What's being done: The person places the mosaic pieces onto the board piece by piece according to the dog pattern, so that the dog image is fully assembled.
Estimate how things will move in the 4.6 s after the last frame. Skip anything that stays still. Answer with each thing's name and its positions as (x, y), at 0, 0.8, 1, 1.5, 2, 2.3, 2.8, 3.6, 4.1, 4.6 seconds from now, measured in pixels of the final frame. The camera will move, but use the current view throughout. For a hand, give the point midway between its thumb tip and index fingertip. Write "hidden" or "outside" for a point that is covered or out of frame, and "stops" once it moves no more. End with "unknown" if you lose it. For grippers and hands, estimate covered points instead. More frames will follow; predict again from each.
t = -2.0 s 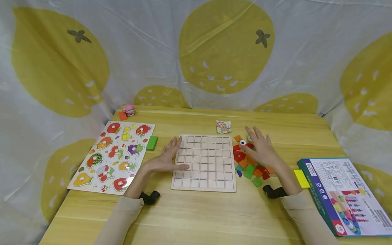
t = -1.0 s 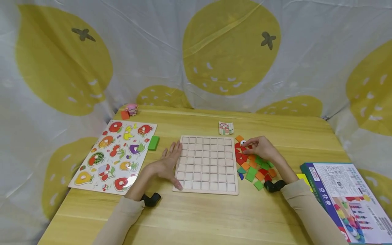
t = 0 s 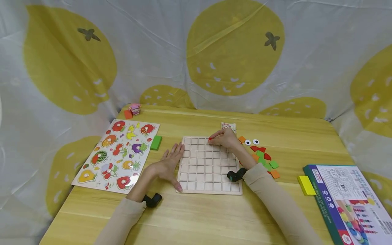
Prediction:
orange square tile: (242, 140) (242, 140) (242, 140) (242, 140) (240, 138) (239, 137) (243, 137) (206, 139) (204, 140) (202, 141)
right hand: (206, 141) (204, 141) (204, 141) (233, 134) (238, 138) (236, 137) (241, 137) (203, 140) (200, 141) (198, 140)

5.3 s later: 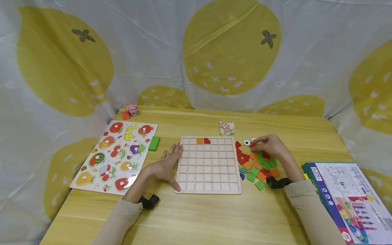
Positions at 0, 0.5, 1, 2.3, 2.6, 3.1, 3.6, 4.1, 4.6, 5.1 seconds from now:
red quarter-circle tile: (252, 146) (250, 146) (249, 147) (194, 141) stops
right hand: (248, 147) (247, 147) (247, 148) (189, 141) (189, 141) (190, 140) (235, 146) (234, 145) stops

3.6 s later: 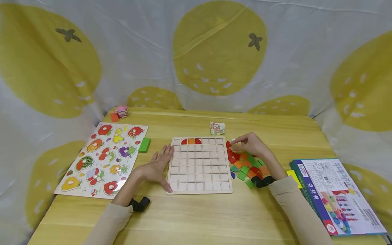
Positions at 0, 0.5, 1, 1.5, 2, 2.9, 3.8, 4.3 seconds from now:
red quarter-circle tile: (228, 144) (229, 144) (229, 143) (232, 142) (188, 145) (177, 148) stops
right hand: (227, 146) (226, 144) (227, 145) (228, 143) (186, 146) (173, 148) (186, 144) (247, 151)

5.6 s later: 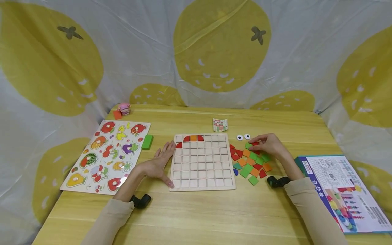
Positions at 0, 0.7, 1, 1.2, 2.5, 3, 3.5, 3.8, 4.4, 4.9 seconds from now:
green square tile: (249, 146) (248, 145) (237, 142) (207, 146) (178, 152) stops
right hand: (246, 146) (246, 146) (235, 144) (206, 148) (174, 153) (226, 150) (237, 154) (235, 153) (238, 152) (238, 151)

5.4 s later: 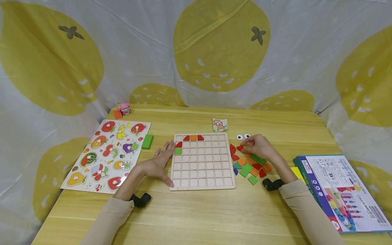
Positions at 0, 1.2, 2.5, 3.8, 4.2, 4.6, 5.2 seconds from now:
red quarter-circle tile: (240, 148) (178, 158) stops
right hand: (237, 149) (173, 159) (214, 147) (228, 152) (232, 151) (233, 151) (238, 152)

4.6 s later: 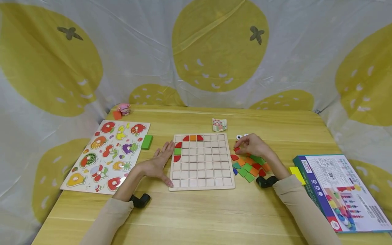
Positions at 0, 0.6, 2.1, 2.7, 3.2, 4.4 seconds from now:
red quarter-circle tile: (236, 149) (238, 147) (185, 151) stops
round white eye tile: (239, 137) (239, 137) (239, 137) (239, 137) (239, 137) (231, 139)
right hand: (232, 151) (238, 151) (181, 152) (191, 149) (235, 137) (226, 140)

